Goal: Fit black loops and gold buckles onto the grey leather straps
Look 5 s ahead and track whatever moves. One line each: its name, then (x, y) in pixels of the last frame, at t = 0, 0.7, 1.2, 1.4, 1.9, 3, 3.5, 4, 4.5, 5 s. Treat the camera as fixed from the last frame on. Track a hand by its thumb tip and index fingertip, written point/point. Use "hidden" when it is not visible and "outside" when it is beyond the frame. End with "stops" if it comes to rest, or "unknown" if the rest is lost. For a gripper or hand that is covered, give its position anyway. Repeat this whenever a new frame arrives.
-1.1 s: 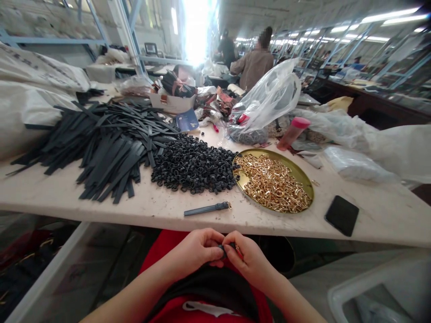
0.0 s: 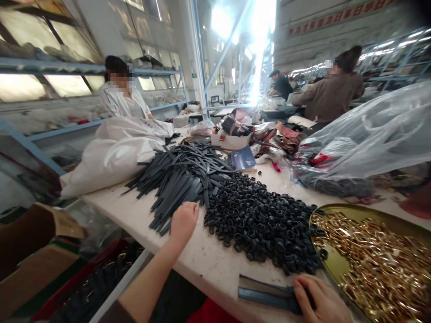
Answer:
grey leather strap with gold buckle: (269, 299) outside stops
grey leather strap: hidden outside outside outside (288, 288) (294, 289) outside outside outside outside
gold buckle: hidden hidden hidden hidden hidden (340, 286) outside outside outside outside
small black loop: hidden hidden hidden (318, 250) (298, 288) hidden hidden hidden hidden hidden
left hand: (203, 213)/(203, 213) (277, 321)/outside outside outside/(302, 317) (290, 295)/(289, 310) (310, 305)/(302, 311) outside outside outside outside
right hand: (295, 286)/(294, 280) (305, 270)/(299, 264) (307, 257)/(309, 261) (316, 257)/(314, 247) (302, 290)/(298, 282) (354, 290)/(343, 291) outside outside outside outside

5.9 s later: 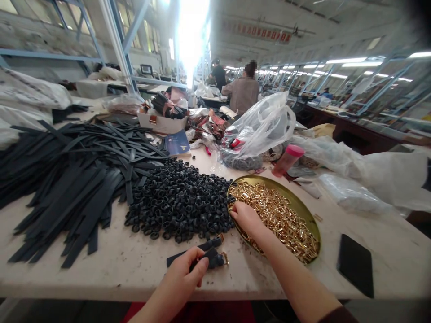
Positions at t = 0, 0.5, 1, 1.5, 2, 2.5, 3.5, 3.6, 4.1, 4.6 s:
grey leather strap: (204, 257) (213, 262) (211, 319) outside (204, 298) (214, 306) outside outside (192, 276) (192, 275)
gold buckle: hidden hidden hidden (201, 321) hidden hidden hidden hidden hidden (218, 269)
small black loop: (230, 208) (222, 253) (220, 298) outside (211, 299) hidden hidden hidden hidden hidden
left hand: (207, 259)/(205, 268) (216, 257)/(214, 267) (216, 315)/outside outside/(200, 305) (208, 302)/(206, 299) (210, 317)/(211, 311) outside outside (99, 231)/(96, 226) (104, 247)/(113, 233)
right hand: (232, 212)/(233, 214) (228, 253)/(225, 247) (226, 313)/(229, 297) (232, 314)/(219, 305) (213, 293)/(217, 299) (214, 307)/(213, 307) (224, 321)/(217, 319) (222, 315)/(214, 314) (215, 255)/(217, 244) (223, 265)/(223, 251)

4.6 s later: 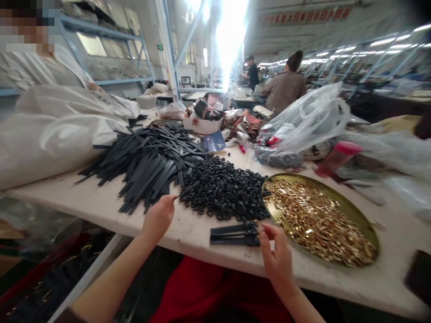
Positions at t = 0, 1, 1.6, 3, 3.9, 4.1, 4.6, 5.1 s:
grey leather strap: hidden (231, 259) (233, 248) (229, 294) (248, 226) (250, 222) (247, 244) (246, 252)
gold buckle: hidden hidden hidden hidden hidden (271, 203) (259, 232) (261, 239)
small black loop: hidden (258, 207) (258, 249) (259, 266) hidden hidden hidden hidden
left hand: (174, 208)/(178, 200) (243, 239)/(248, 236) (233, 219)/(233, 212) (255, 271)/(255, 274) (250, 228)/(248, 236) (251, 229)/(250, 238) (246, 248)/(247, 259) (249, 256)/(251, 259)
right hand: (263, 236)/(262, 227) (259, 210)/(259, 212) (258, 247)/(254, 246) (265, 269)/(264, 263) (279, 200)/(278, 203) (273, 206)/(273, 210) (262, 232)/(259, 231) (261, 243)/(258, 238)

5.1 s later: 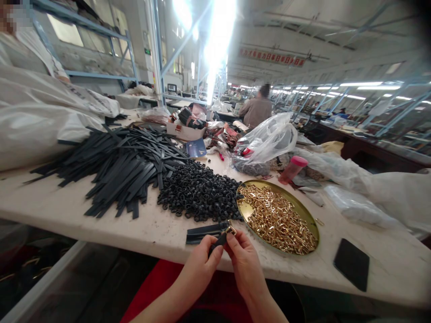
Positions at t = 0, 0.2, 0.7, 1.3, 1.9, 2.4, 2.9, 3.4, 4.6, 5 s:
grey leather strap: (218, 243) (218, 242) (218, 242) (222, 247) (209, 233) (213, 225) (218, 247) (224, 253) (216, 264) (222, 278)
gold buckle: (230, 231) (229, 227) (217, 237) (216, 242) hidden hidden hidden (219, 248) hidden hidden
small black loop: hidden hidden hidden hidden hidden (219, 218) (222, 232) (226, 251) hidden hidden
left hand: (220, 246)/(221, 250) (220, 246)/(223, 247) (220, 242)/(221, 245) (221, 245)/(216, 254) (209, 230)/(209, 237) (212, 221)/(212, 228) (224, 251)/(228, 256) (221, 251)/(217, 245) (219, 256)/(221, 262) (224, 280)/(226, 280)
right hand: (230, 233)/(228, 231) (232, 231)/(230, 224) (222, 236)/(219, 235) (223, 246)/(223, 246) (222, 216)/(224, 221) (219, 216)/(214, 221) (228, 243)/(220, 244) (234, 244)/(225, 250) (219, 252)/(221, 255) (223, 273)/(224, 274)

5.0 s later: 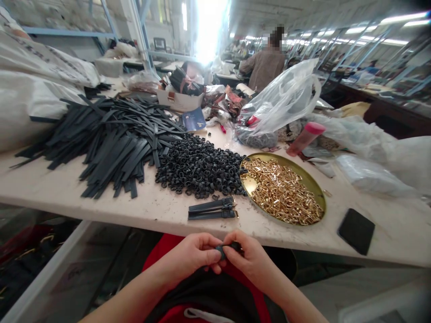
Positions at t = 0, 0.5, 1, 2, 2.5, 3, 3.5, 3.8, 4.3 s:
grey leather strap: (224, 250) (227, 271) (222, 249) (206, 210) (206, 207) stops
grey leather strap: hidden hidden hidden hidden hidden (213, 241) (211, 231) (211, 229) (230, 210)
small black loop: hidden hidden hidden hidden hidden hidden hidden (240, 191) (241, 202)
left hand: (226, 258)/(228, 256) (222, 281)/(236, 266) (219, 256)/(220, 263) (159, 168)/(157, 170) (132, 171)/(126, 170) (204, 242)/(206, 244) (221, 218)/(226, 215) (221, 215)/(226, 212) (229, 213)/(227, 225)
right hand: (225, 249)/(226, 250) (232, 273)/(230, 277) (230, 247)/(223, 243) (221, 199)/(220, 198) (229, 212)/(227, 210) (234, 212)/(233, 211) (243, 192)/(242, 191) (242, 193)/(242, 197) (245, 202)/(241, 198)

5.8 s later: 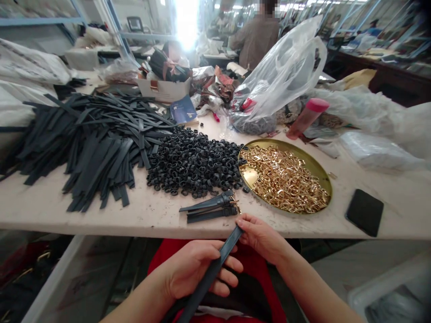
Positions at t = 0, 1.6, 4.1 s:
grey leather strap: (212, 272) (224, 241) (231, 226)
left hand: (224, 257)/(238, 252) (225, 249)/(227, 252) unknown
right hand: (238, 222)/(240, 225) (242, 228)/(241, 225) (239, 232)/(236, 219)

